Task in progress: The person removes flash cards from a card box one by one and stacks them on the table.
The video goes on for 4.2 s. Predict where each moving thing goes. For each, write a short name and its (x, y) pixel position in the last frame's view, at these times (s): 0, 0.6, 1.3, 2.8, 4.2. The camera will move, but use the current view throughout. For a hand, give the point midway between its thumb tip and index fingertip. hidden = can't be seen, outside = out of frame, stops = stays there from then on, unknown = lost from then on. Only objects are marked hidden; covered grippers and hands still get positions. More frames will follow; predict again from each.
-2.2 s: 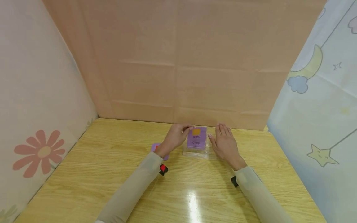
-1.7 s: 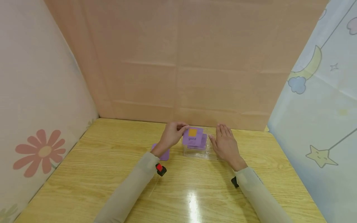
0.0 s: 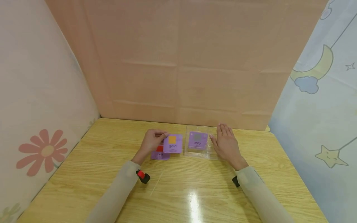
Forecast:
purple flash card with gold square: (173, 144) (168, 146) (163, 147) (160, 150) (160, 151)
left hand: (170, 135) (165, 137) (160, 139) (156, 142) (157, 143)

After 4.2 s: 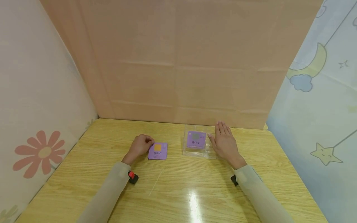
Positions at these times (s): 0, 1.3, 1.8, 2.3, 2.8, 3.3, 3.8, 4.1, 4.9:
left hand: (155, 143) (162, 139) (166, 139) (170, 137) (172, 135) (177, 133) (183, 133) (185, 134) (191, 132)

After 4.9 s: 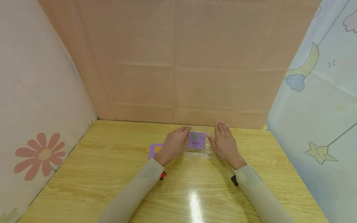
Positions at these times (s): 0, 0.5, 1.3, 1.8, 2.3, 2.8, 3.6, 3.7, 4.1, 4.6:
left hand: (193, 133) (196, 133) (197, 135) (197, 135) (197, 137) stops

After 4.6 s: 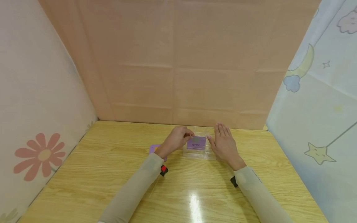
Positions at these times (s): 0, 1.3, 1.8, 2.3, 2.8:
purple flash card with grey square: (196, 142) (197, 141) (197, 139) (195, 135) hidden
left hand: (196, 139) (197, 137) (197, 134) (196, 130) unknown

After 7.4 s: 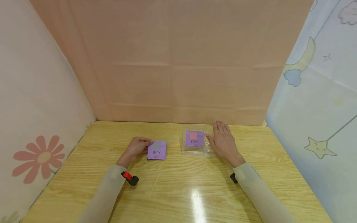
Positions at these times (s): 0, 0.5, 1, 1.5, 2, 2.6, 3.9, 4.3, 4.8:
left hand: (153, 143) (153, 143) (153, 144) (153, 145) (153, 145) (153, 145) (165, 136) (168, 134) (172, 132)

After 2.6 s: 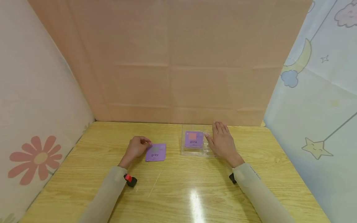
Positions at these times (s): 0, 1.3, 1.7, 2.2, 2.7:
left hand: (152, 145) (164, 137) (168, 135) (171, 133) unknown

